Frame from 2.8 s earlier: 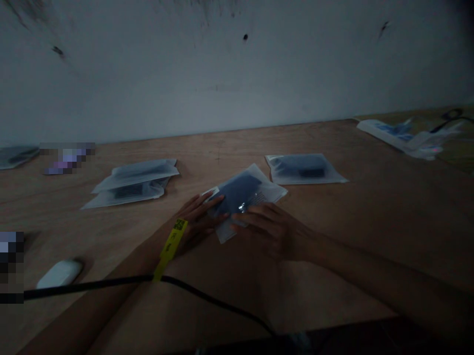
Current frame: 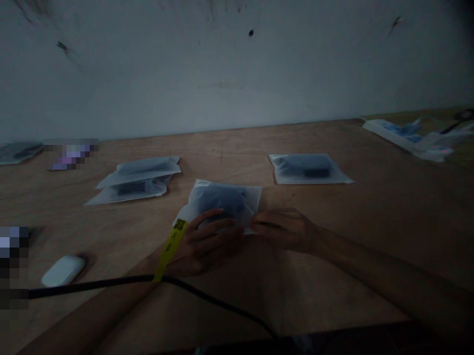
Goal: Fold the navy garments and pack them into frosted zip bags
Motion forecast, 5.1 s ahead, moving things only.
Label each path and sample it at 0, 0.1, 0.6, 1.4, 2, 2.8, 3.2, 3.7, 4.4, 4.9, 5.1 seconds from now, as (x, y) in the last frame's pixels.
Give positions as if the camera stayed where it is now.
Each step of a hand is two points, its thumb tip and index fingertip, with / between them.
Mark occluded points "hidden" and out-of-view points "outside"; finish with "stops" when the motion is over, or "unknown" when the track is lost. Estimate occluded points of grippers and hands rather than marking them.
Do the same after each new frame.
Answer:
frosted zip bag with white label: (222, 204) (223, 204) (226, 206) (230, 205) (229, 209) (232, 200) (240, 201) (240, 200) (229, 185) (231, 177) (231, 174)
navy garment: (222, 202) (221, 201) (223, 202) (228, 203) (224, 206) (228, 201) (238, 200) (237, 227) (235, 255) (244, 245) (244, 237)
left hand: (231, 250)/(243, 246) (233, 258)/(240, 247) (217, 254)/(222, 240) (198, 233)/(194, 235) (211, 239)/(206, 236) (208, 223)/(208, 228) (220, 237)/(229, 208) (217, 256)/(230, 210) (204, 213)/(213, 200) (208, 212)/(212, 193) (208, 219)/(218, 197)
right hand: (261, 229)/(255, 231) (261, 231)/(257, 233) (265, 232)/(260, 234) (274, 229)/(275, 230) (271, 234)/(266, 226) (250, 248)/(240, 228) (248, 253)/(242, 217) (256, 248)/(249, 244) (273, 283)/(250, 267) (265, 215)/(257, 206) (270, 198)/(262, 188)

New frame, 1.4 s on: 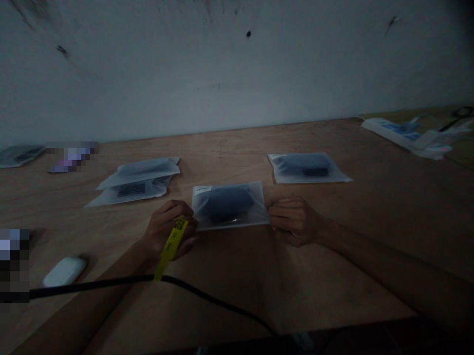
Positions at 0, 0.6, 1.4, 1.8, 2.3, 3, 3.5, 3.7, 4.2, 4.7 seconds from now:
frosted zip bag with white label: (230, 205) (228, 209) (231, 200) (240, 200) (239, 200) (229, 185) (230, 177) stops
navy garment: (227, 203) (224, 206) (228, 201) (238, 200) (237, 226) (235, 254) (244, 245) (244, 236) (240, 227) (247, 219)
left hand: (198, 233)/(194, 235) (211, 239)/(206, 236) (208, 223)/(208, 228) (220, 237)/(229, 208) (217, 256)/(230, 210) (204, 213)/(213, 200) (208, 212)/(212, 194) (208, 219)/(218, 197) (218, 248)/(216, 228) (219, 247)/(232, 242)
right hand: (273, 228)/(275, 229) (271, 233)/(265, 225) (250, 247)/(240, 228) (248, 252)/(242, 217) (256, 247)/(249, 243) (273, 282)/(250, 267) (264, 214)/(256, 205) (270, 197)/(262, 188) (257, 250)/(246, 236) (264, 206)/(257, 206)

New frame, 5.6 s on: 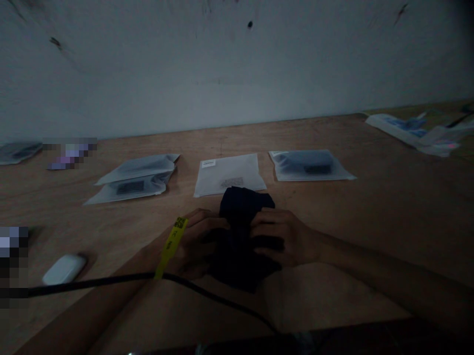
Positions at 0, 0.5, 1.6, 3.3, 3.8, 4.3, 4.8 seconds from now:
navy garment: (240, 237) (247, 238) (238, 211) (234, 231) (242, 244) (240, 239) (236, 238)
left hand: (212, 252)/(216, 253) (214, 258)/(226, 252) (183, 204)/(196, 194) unknown
right hand: (256, 255)/(250, 241) (269, 204)/(265, 191) (299, 194)/(280, 177) (319, 240)/(300, 232) (274, 230)/(266, 207) (276, 243)/(260, 196) (270, 236)/(264, 198)

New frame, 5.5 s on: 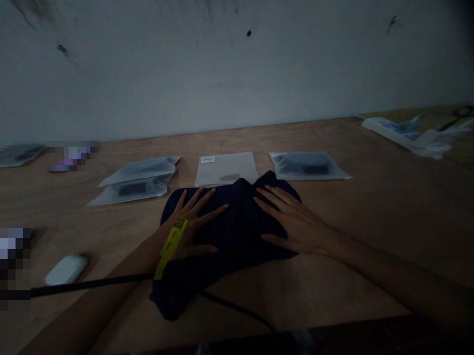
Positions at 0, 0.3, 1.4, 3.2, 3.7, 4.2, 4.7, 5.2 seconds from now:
navy garment: (236, 230) (235, 228) (236, 224) (239, 220) (238, 226) (244, 229) (243, 220) (241, 216)
left hand: (218, 251)/(226, 208) (216, 246)/(221, 204) (205, 271)/(206, 258) unknown
right hand: (262, 235)/(255, 199) (267, 237)/(255, 198) (279, 250)/(266, 234) (283, 250)/(289, 242) (292, 253)/(286, 246) (302, 225)/(280, 211) (277, 198)/(276, 194) (284, 195)/(278, 183)

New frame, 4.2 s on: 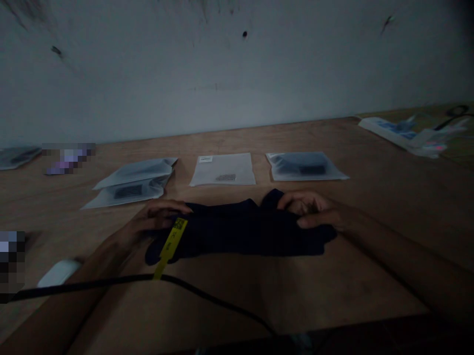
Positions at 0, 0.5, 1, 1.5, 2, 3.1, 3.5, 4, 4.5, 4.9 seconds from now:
navy garment: (241, 230) (240, 221) (238, 217) (235, 218) (235, 216) (239, 217) (246, 213) (249, 217) (242, 223) (216, 235)
right hand: (299, 225)/(277, 212) (274, 199)/(273, 195) (281, 195)/(275, 183) (268, 225)/(248, 209) (271, 212)/(256, 202) (273, 204)/(280, 192) (285, 191)/(287, 180) (286, 192)/(287, 181) (259, 197)/(260, 180) (202, 209)/(205, 198)

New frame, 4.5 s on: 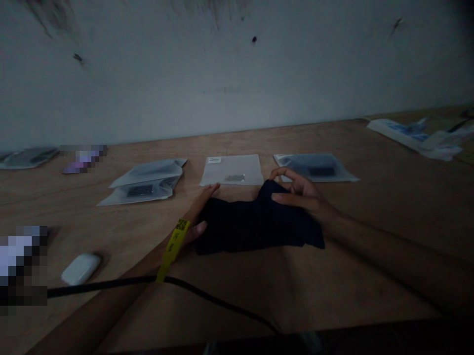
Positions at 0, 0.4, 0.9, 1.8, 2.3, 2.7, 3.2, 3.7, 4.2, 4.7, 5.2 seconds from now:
frosted zip bag with white label: (233, 170) (233, 170) (233, 170) (233, 170) (233, 170) (233, 170) (233, 170) (233, 170) (232, 176) (237, 189) (241, 190)
navy garment: (255, 222) (229, 233) (236, 227) (254, 215) (253, 217) (244, 221) (251, 223) (249, 238) (251, 243) (245, 254) (245, 253)
left hand: (205, 227)/(214, 185) (211, 226)/(211, 183) (217, 228)/(230, 222) (232, 233)/(242, 215) (235, 238)/(242, 202) (234, 235)/(243, 205) (234, 236)/(240, 216) (224, 209)/(226, 186) (220, 204)/(227, 194) (224, 216)/(234, 211) (229, 219)/(238, 206)
right hand: (272, 197)/(271, 180) (215, 208)/(217, 197) (258, 233)/(241, 228) (272, 212)/(278, 199) (275, 214)/(270, 198) (266, 271)/(250, 243) (271, 224)/(256, 214) (267, 238)/(251, 231) (269, 246)/(251, 238) (268, 252)/(251, 248) (268, 262)/(255, 261)

